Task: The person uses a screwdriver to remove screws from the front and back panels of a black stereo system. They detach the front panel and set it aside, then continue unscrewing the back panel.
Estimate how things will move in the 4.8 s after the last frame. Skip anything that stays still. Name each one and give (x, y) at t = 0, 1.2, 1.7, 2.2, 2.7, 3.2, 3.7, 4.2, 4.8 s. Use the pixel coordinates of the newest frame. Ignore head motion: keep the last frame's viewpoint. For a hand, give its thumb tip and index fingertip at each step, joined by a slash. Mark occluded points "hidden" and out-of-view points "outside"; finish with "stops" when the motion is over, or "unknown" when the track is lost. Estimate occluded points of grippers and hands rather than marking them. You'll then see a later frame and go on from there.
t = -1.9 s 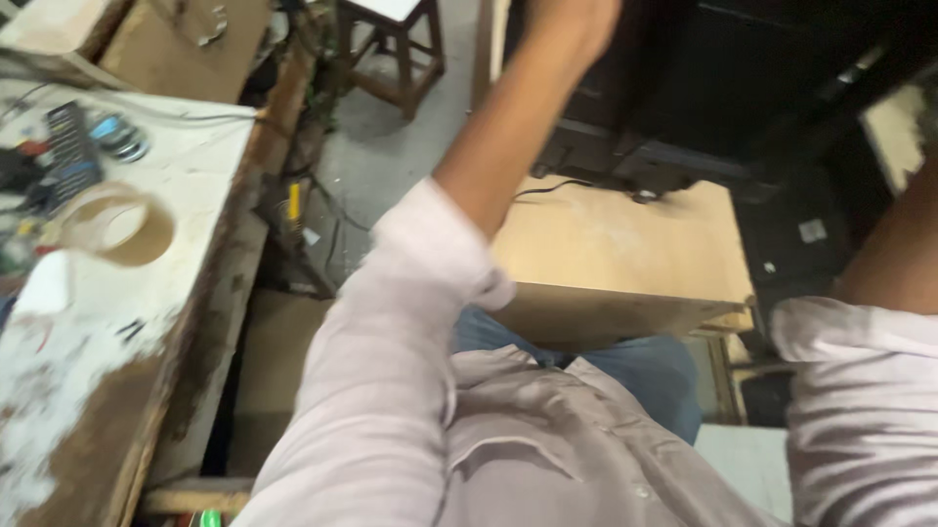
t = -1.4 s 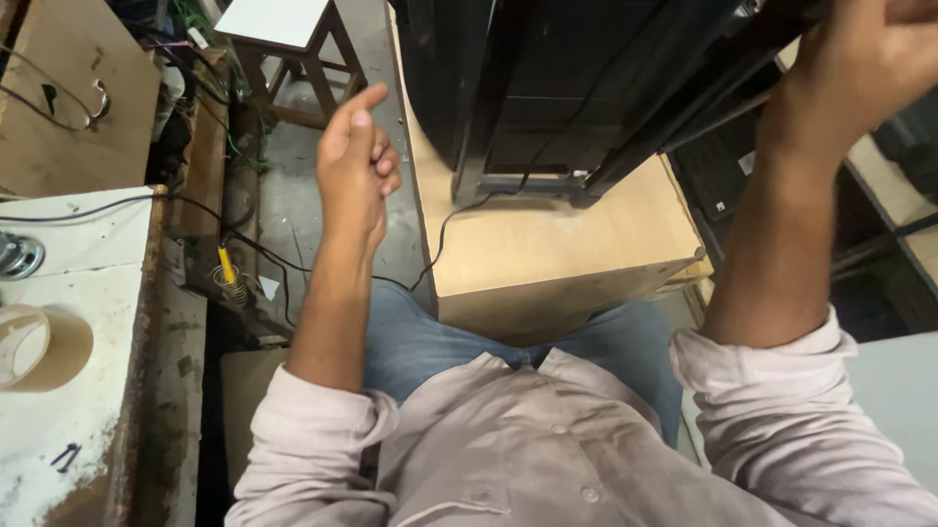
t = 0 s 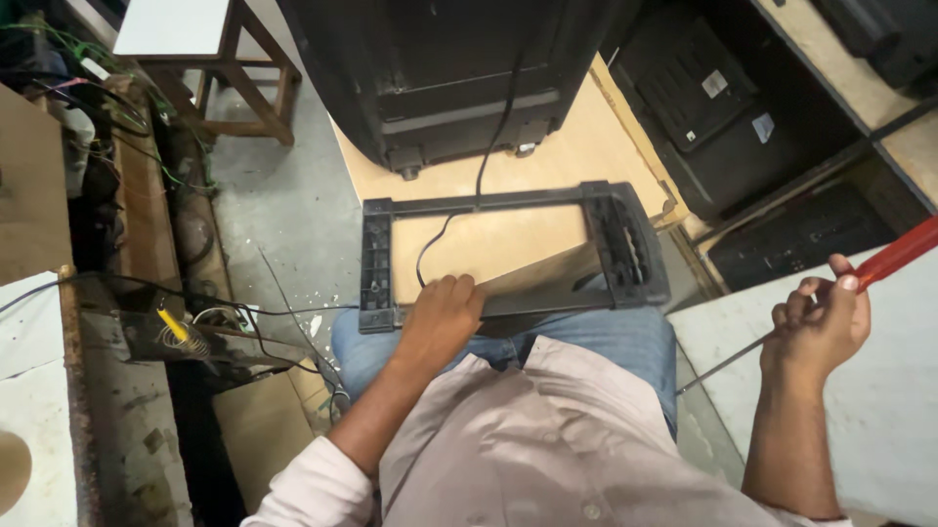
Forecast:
long red-handled screwdriver: (821, 303) hidden hidden (788, 290) (684, 280) (582, 227) (593, 220) (600, 200) (584, 232)
black rectangular plastic frame: (510, 256) (498, 223) stops
left hand: (476, 320)/(476, 300) outside/(8, 523) outside (150, 406)/(134, 388) (586, 197)/(599, 163) (562, 88)/(542, 43) (568, 91)/(553, 51) (606, 193)/(612, 200) (584, 187)/(600, 189)

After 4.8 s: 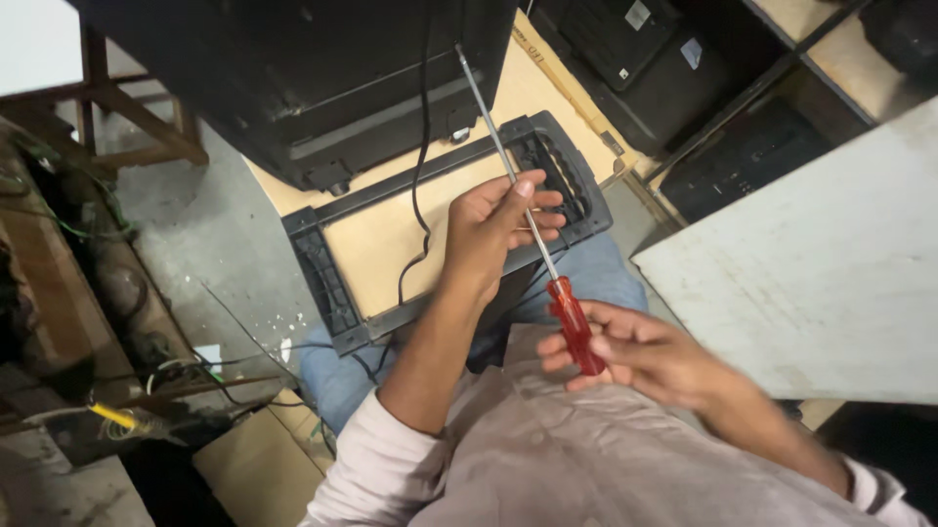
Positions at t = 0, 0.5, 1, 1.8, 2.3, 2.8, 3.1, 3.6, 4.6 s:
long red-handled screwdriver: (533, 227) (540, 226) (556, 220) (533, 232) (543, 237) (541, 236) (545, 242) (645, 248) (583, 214)
small black screw: (457, 48) (445, 42) (452, 40) (454, 37) (457, 40) (458, 41) hidden hidden outside
left hand: (524, 183)/(541, 176) (521, 169)/(541, 166) (528, 171)/(539, 166) (525, 171)/(536, 167) (524, 170)/(539, 151) (517, 150)/(501, 98) (457, 11)/(472, 22) (528, 116)/(540, 107) outside
right hand: (584, 344)/(555, 315) (609, 345)/(557, 315) (609, 338)/(562, 306) (601, 312)/(542, 299) (604, 296)/(543, 280) (553, 226)/(512, 227) (531, 210)/(508, 216) (664, 207)/(638, 212) (595, 233)/(569, 244)

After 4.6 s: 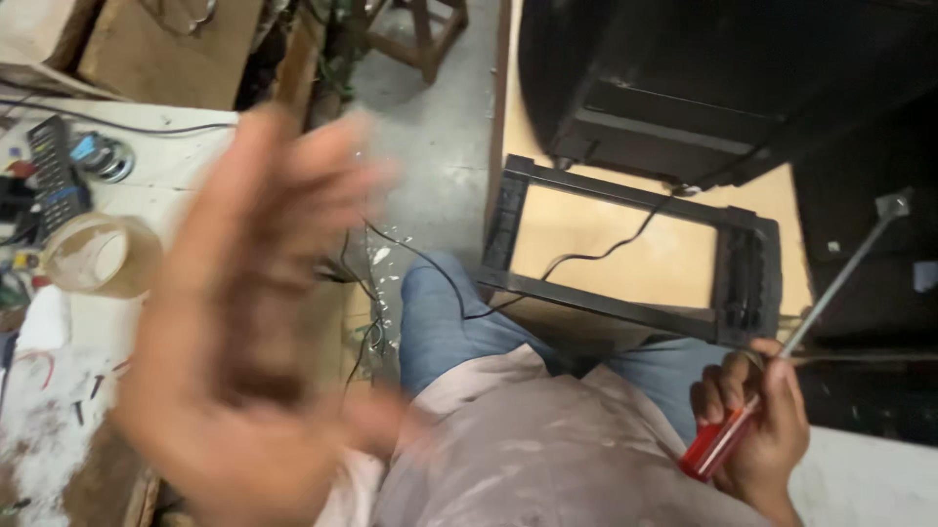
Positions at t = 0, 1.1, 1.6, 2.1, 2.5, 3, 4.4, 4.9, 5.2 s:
long red-handled screwdriver: (791, 346) hidden (703, 374) (624, 254) (550, 269) (571, 255) (569, 262) (572, 270) (568, 271)
left hand: (456, 257)/(427, 164) (910, 320)/outside (791, 282)/(819, 223) (578, 298)/(584, 283) (554, 167)/(540, 102) (594, 133)/(595, 99) (604, 113)/(597, 93) stops
right hand: (790, 370)/(754, 361) (718, 346)/(707, 314) (704, 446)/(683, 387) (631, 321)/(618, 300) (570, 352)/(536, 348) (572, 325)/(540, 310) (577, 332)/(534, 301) (545, 324)/(547, 321) (566, 341)/(536, 319)

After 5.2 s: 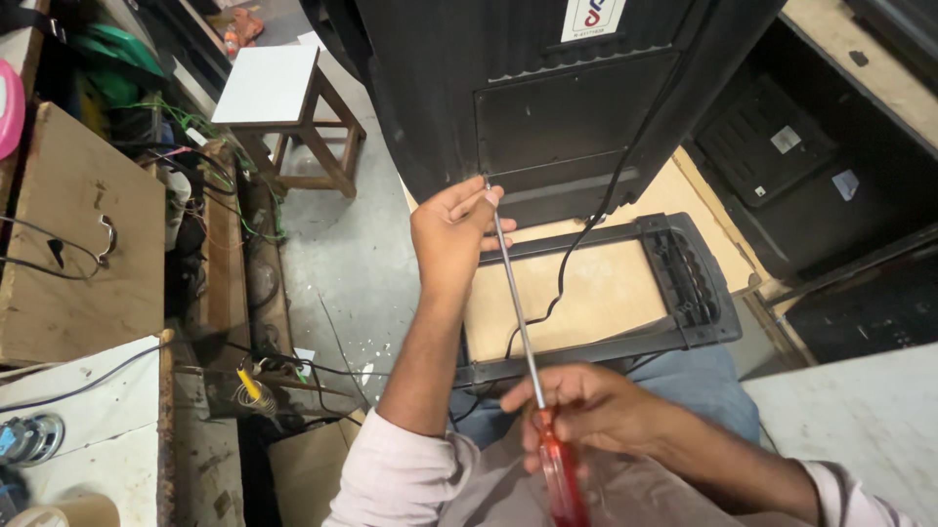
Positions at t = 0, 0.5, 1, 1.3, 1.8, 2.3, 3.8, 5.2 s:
long red-handled screwdriver: (529, 356) (528, 357) (524, 330) (520, 333) (519, 333) (527, 342) (540, 335) (522, 317)
small black screw: (485, 179) (483, 174) (484, 174) (486, 177) (484, 175) hidden hidden (485, 143)
left hand: (493, 192)/(484, 179) (498, 194)/(486, 180) (492, 195)/(489, 180) (492, 203)/(498, 191) (489, 196)/(499, 182) (477, 169)/(500, 174) (481, 150)/(502, 147) (500, 236)/(520, 242)
right hand: (558, 436)/(521, 418) (544, 409)/(522, 420) (552, 358)/(513, 347) (533, 348)/(508, 343) (526, 360)/(506, 360) (525, 390)/(520, 383) (568, 407)/(515, 370) (568, 412)/(522, 416)

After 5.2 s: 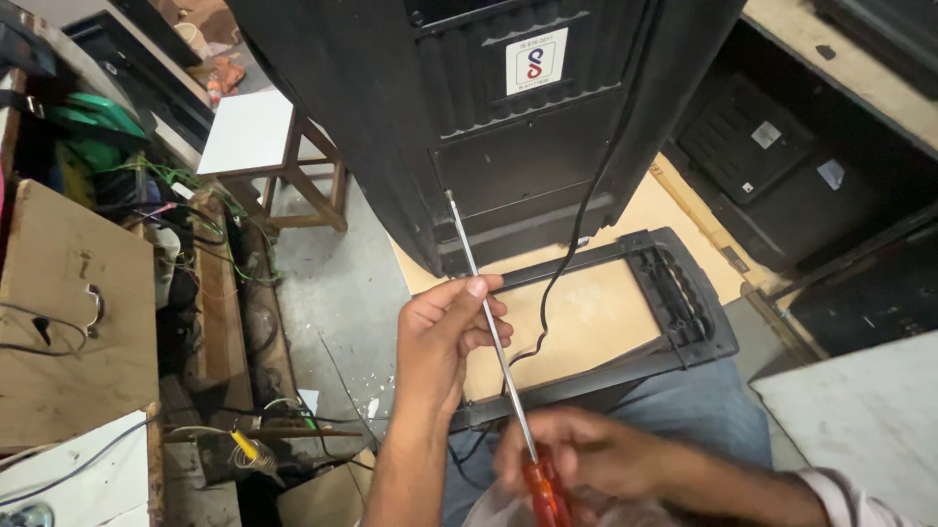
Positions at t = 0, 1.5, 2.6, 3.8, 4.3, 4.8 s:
left hand: (476, 284)/(498, 285) (484, 304)/(515, 305) (445, 195)/(469, 194) (441, 185)/(443, 160) (447, 183)/(445, 161) (437, 194)/(483, 229)
right hand: (561, 468)/(516, 472) (543, 424)/(496, 420) (522, 442)/(533, 437) (558, 465)/(496, 404) (562, 467)/(489, 426) (583, 473)/(527, 453)

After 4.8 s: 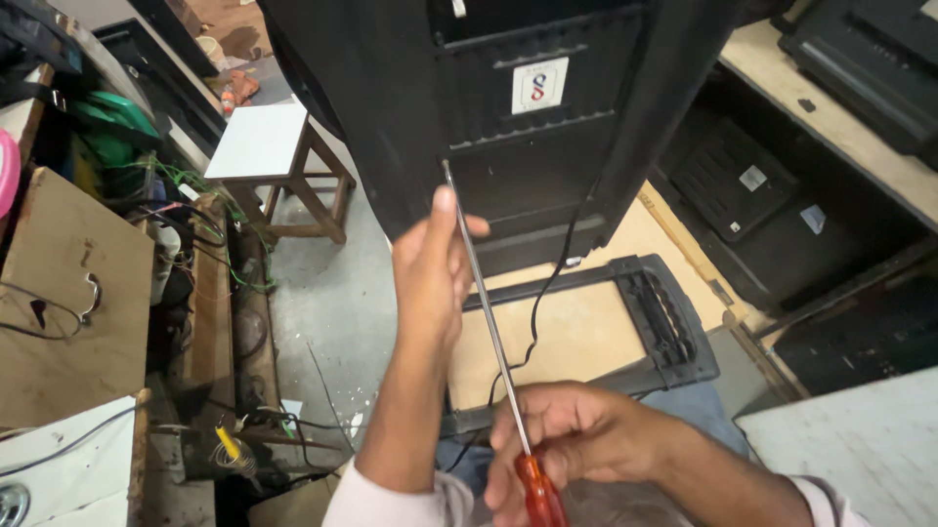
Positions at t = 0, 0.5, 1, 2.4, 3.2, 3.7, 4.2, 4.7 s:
long red-handled screwdriver: (500, 351) (500, 335) (502, 343) (495, 348) (495, 351) (499, 356) (540, 383) (639, 378)
left hand: (441, 200)/(480, 236) (482, 278)/(505, 308) (486, 283)/(512, 318) (475, 265)/(496, 297) (473, 253)/(502, 277) (424, 167)/(467, 169) (429, 158)/(465, 165) (439, 168)/(481, 168)
right hand: (560, 465)/(509, 447) (572, 484)/(489, 462) (518, 519)/(502, 471) (530, 448)/(468, 415) (491, 405)/(486, 383) (505, 391)/(488, 398) (529, 433)/(504, 423) outside/(580, 433)

